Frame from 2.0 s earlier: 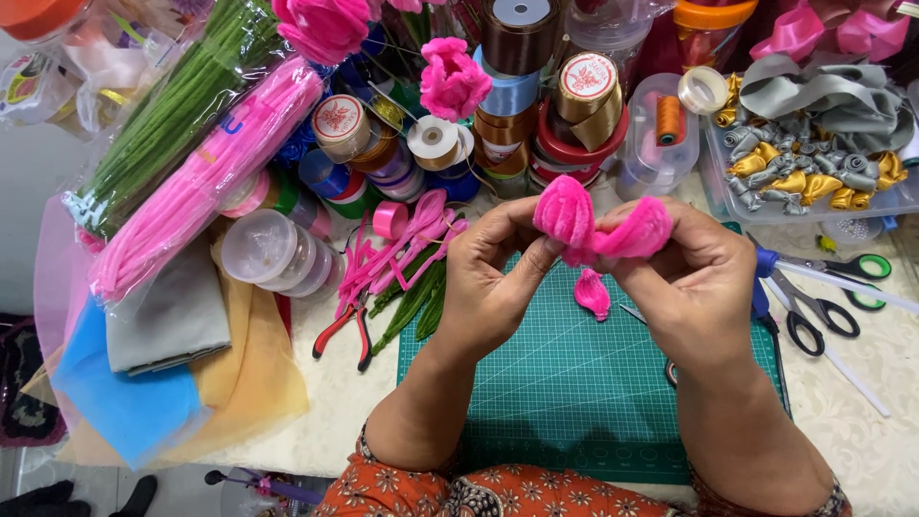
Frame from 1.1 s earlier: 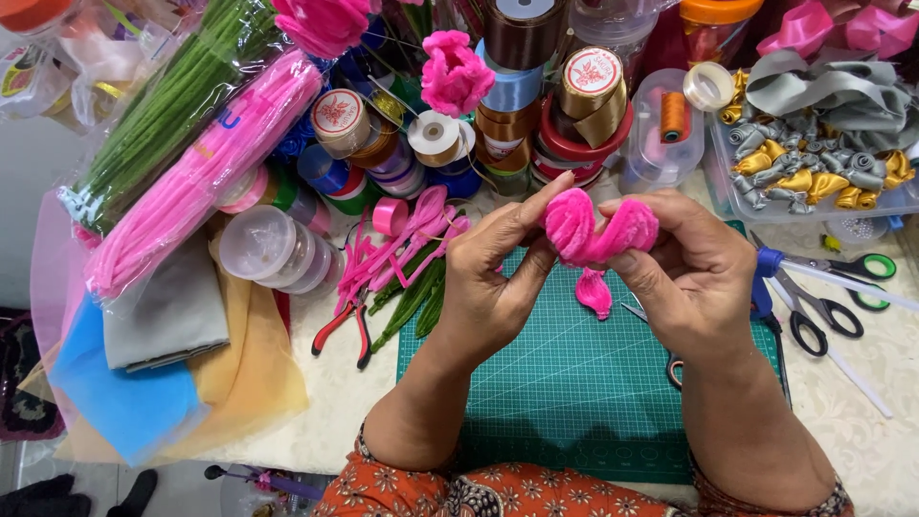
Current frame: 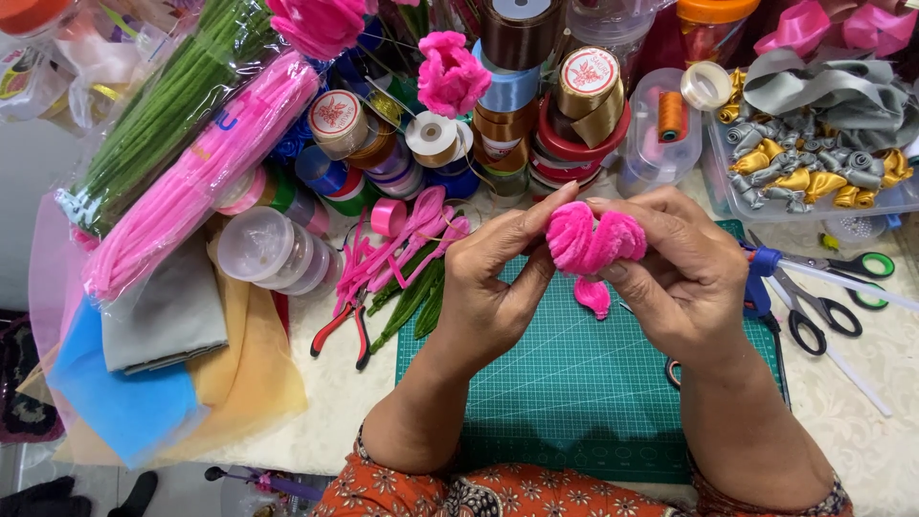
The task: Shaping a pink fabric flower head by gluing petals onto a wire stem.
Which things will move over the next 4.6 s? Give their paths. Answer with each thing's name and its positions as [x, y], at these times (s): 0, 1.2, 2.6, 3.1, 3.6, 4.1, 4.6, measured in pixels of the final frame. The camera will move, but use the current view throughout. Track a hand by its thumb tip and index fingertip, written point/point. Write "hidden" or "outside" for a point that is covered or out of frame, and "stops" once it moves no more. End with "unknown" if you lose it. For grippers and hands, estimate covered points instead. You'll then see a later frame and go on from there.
left hand: [567, 244]/[568, 188] [561, 245]/[562, 190] [561, 256]/[559, 199] [562, 253]/[564, 205] stops

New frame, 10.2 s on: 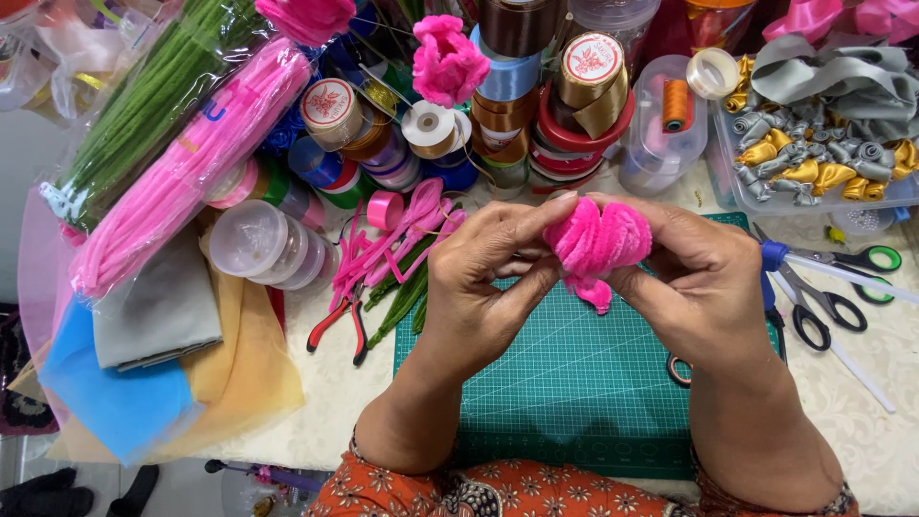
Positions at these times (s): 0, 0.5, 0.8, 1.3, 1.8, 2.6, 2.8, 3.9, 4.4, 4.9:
pink pipe-cleaner flower head: [597, 238] [596, 238] [598, 239] [598, 239] [598, 239] [600, 228] [599, 219] [598, 216] [587, 211] [585, 201]
left hand: [565, 257]/[565, 201] [565, 255]/[566, 201] [566, 257]/[567, 202] [566, 256]/[567, 201] [566, 257]/[567, 202] [572, 253]/[560, 186] [572, 254]/[555, 182] [577, 251]/[558, 173] [572, 251]/[550, 170] [565, 244]/[539, 171]
right hand: [590, 265]/[598, 201] [589, 266]/[595, 202] [591, 266]/[596, 202] [591, 265]/[597, 202] [592, 267]/[597, 203] [599, 252]/[619, 174] [603, 243]/[628, 169] [608, 240]/[635, 162] [617, 240]/[629, 224] [577, 252]/[616, 219]

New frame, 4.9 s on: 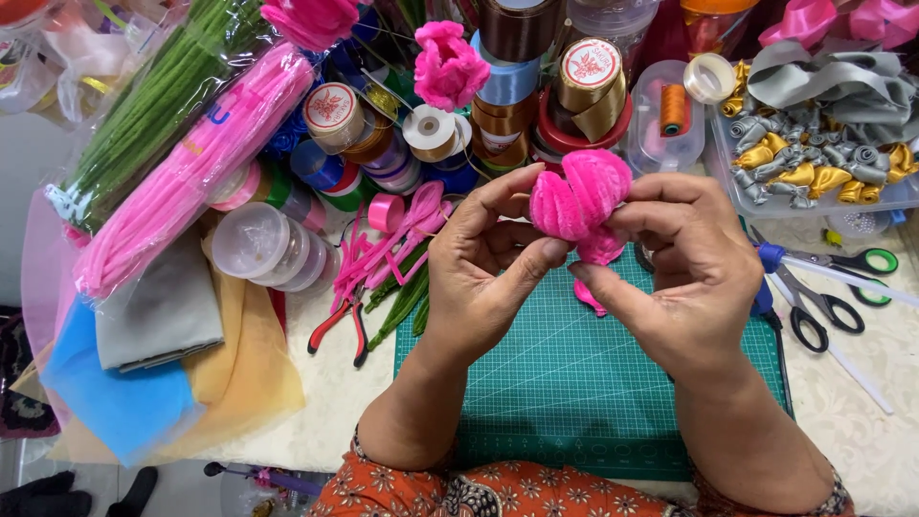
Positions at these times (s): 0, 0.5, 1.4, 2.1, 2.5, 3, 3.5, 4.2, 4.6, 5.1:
pink pipe-cleaner flower head: [582, 203] [570, 211] [569, 213] [577, 211] [578, 213] [582, 219] [582, 225] [570, 225] [564, 226] [542, 239]
left hand: [563, 245]/[537, 173] [543, 248]/[522, 157] [543, 243]/[537, 175] [545, 246]/[526, 168] [551, 247]/[523, 164] [560, 271]/[525, 170] [578, 292]/[568, 191] [550, 255]/[556, 244] [546, 252]/[552, 240] [480, 222]/[502, 168]
right hand: [575, 253]/[613, 220] [583, 255]/[605, 227] [580, 256]/[603, 236] [580, 253]/[606, 231] [587, 252]/[611, 235] [598, 244]/[618, 232] [599, 254]/[620, 240] [589, 261]/[602, 256] [582, 271]/[596, 260] [563, 277]/[571, 267]

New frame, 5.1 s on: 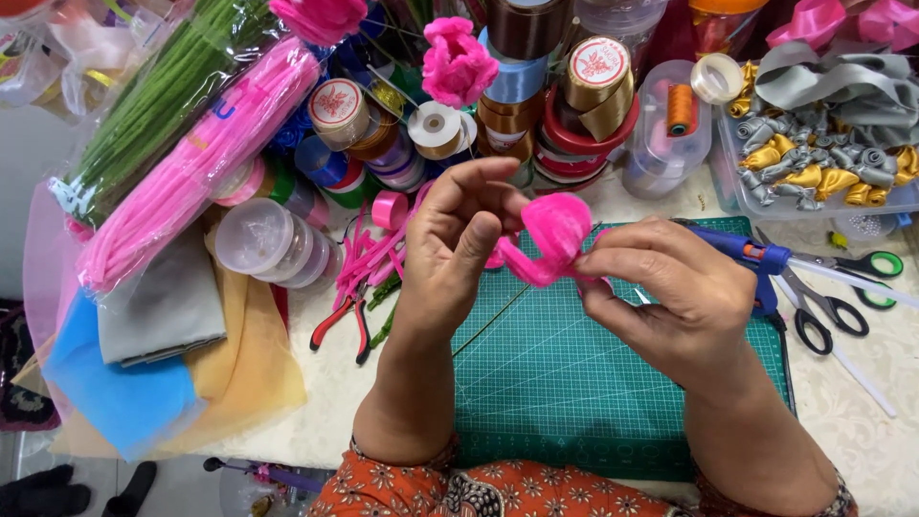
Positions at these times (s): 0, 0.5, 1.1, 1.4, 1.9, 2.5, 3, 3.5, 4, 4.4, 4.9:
pink pipe-cleaner flower head: [551, 238] [535, 265] [545, 258] [551, 252] [561, 242] [570, 262] [586, 234] [593, 244] [598, 254] [601, 248] [600, 247]
left hand: [491, 220]/[512, 166] [524, 235]/[507, 159] [521, 235]/[533, 223] [556, 314]/[539, 244] [561, 281]/[559, 214] [543, 265]/[549, 228] [568, 261]/[569, 187] [582, 268]/[581, 185] [576, 270]/[584, 184] [594, 289]/[586, 182] [590, 282]/[587, 179]
right hand: [573, 277]/[581, 266] [563, 281]/[572, 282] [580, 278]/[589, 260] [583, 275]/[597, 262] [596, 264]/[608, 251] [593, 273]/[609, 250] [636, 225]/[617, 193] [632, 249]/[616, 200] [639, 255]/[618, 206] [627, 269]/[624, 207] [631, 267]/[629, 207]

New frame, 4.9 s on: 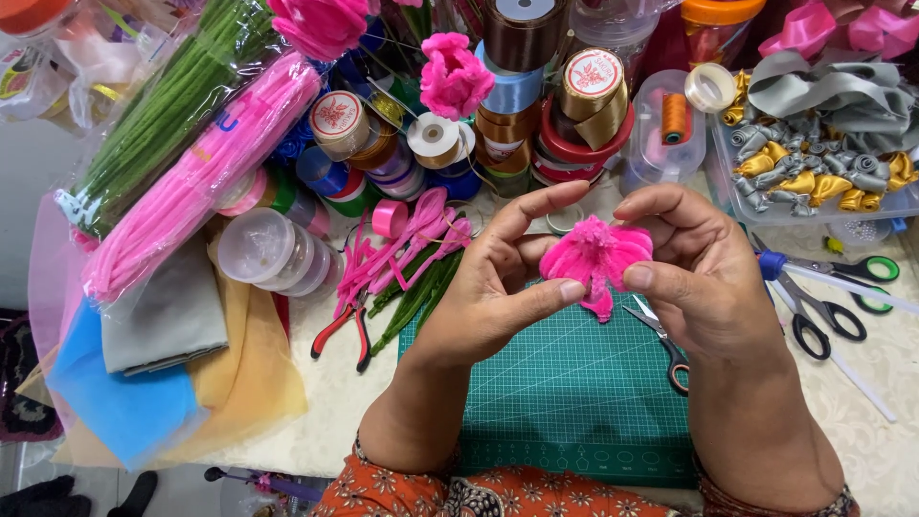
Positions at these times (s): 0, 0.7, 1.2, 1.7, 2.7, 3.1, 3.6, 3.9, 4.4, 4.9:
pink pipe-cleaner flower head: [595, 253] [592, 250] [596, 254] [595, 252] [591, 250] [590, 251] [590, 249] [590, 250] [586, 271] [590, 294]
left hand: [584, 287]/[581, 187] [587, 284]/[571, 178] [570, 279]/[577, 186] [582, 283]/[574, 182] [582, 280]/[590, 216] [581, 279]/[585, 216] [584, 273]/[588, 212] [583, 278]/[587, 213] [561, 261]/[576, 230] [581, 279]/[585, 262]
right hand: [625, 273]/[623, 214] [620, 271]/[624, 213] [626, 276]/[630, 218] [616, 281]/[619, 224] [602, 282]/[610, 224] [599, 284]/[609, 225] [594, 282]/[605, 224] [593, 284]/[607, 226] [587, 299]/[585, 243] [605, 273]/[599, 258]

